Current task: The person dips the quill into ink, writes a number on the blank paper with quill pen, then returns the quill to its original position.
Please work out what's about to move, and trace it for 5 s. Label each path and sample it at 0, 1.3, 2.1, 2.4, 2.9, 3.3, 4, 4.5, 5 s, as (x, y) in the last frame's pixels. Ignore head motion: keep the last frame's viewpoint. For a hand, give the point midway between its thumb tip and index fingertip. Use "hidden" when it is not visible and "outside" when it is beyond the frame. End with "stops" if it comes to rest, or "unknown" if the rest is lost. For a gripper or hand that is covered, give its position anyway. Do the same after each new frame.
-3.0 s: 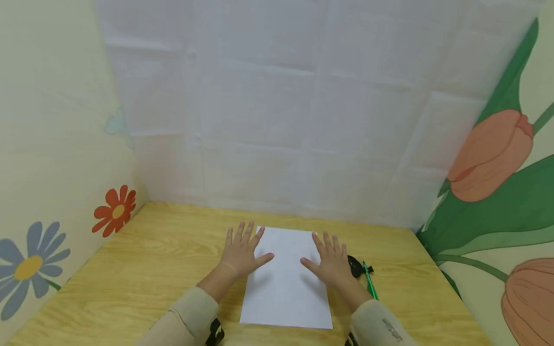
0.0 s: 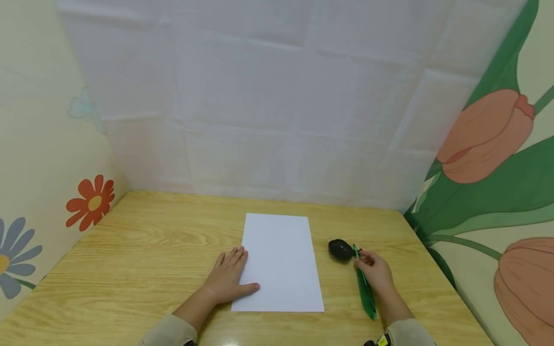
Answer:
green feather quill pen: (364, 286) (363, 283) (352, 267) (341, 255) (347, 237) (358, 220) (366, 217) (370, 224) (369, 224)
right hand: (348, 257) (349, 251) (345, 243) (348, 239) (346, 240) (347, 240) (345, 239) (343, 243) (340, 242)

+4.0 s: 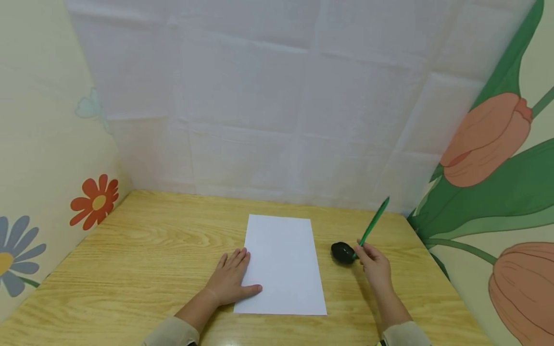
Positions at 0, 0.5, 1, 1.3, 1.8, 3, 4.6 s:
green feather quill pen: (372, 226) (376, 235) (377, 236) (377, 239) (378, 244) (376, 246) (372, 244)
right hand: (348, 243) (345, 246) (343, 246) (341, 246) (340, 246) (342, 247) (337, 246)

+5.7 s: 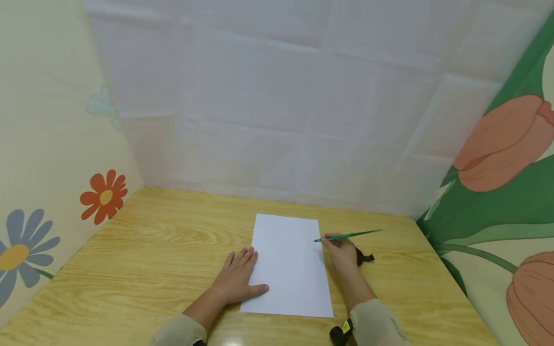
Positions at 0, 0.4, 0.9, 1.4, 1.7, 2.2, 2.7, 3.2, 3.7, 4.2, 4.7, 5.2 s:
green feather quill pen: hidden (338, 231) (330, 227) (326, 223) (324, 222) (323, 222) (322, 222) (321, 223) (320, 222) (319, 223) stops

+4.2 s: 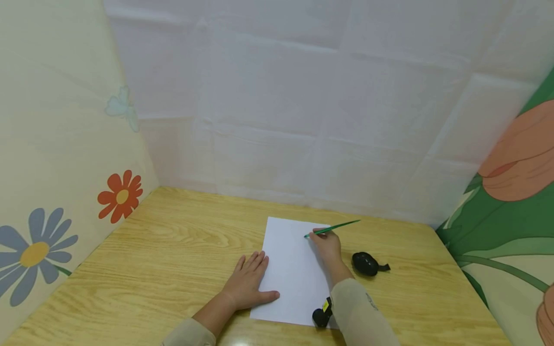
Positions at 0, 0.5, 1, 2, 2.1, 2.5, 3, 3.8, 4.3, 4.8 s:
green feather quill pen: (332, 228) (329, 228) (328, 228) (325, 229) (324, 229) (323, 229) (322, 229) (320, 231) stops
right hand: (302, 233) (299, 233) (298, 233) (295, 234) (295, 235) (294, 235) (292, 237) (289, 238) stops

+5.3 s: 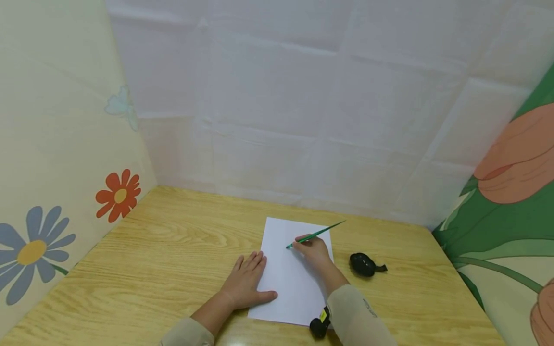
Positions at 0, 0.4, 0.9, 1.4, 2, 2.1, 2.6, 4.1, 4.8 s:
green feather quill pen: (315, 235) (314, 235) (314, 236) (314, 238) (313, 240) (313, 240) (313, 243) (314, 247) (315, 250)
right hand: (285, 243) (284, 244) (284, 245) (283, 247) (282, 250) (282, 250) (282, 252) (282, 258) (283, 262)

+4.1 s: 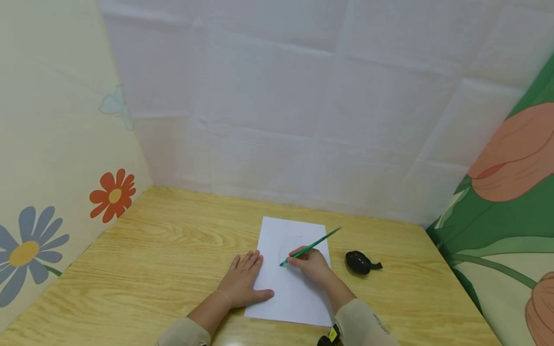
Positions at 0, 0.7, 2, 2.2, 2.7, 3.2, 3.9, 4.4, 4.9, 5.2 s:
green feather quill pen: (311, 246) (311, 248) (317, 254) (317, 255) (320, 257) (322, 259) (326, 261) (329, 261) stops
right hand: (279, 257) (279, 261) (284, 267) (284, 268) (287, 270) (290, 272) (292, 274) (296, 275) stops

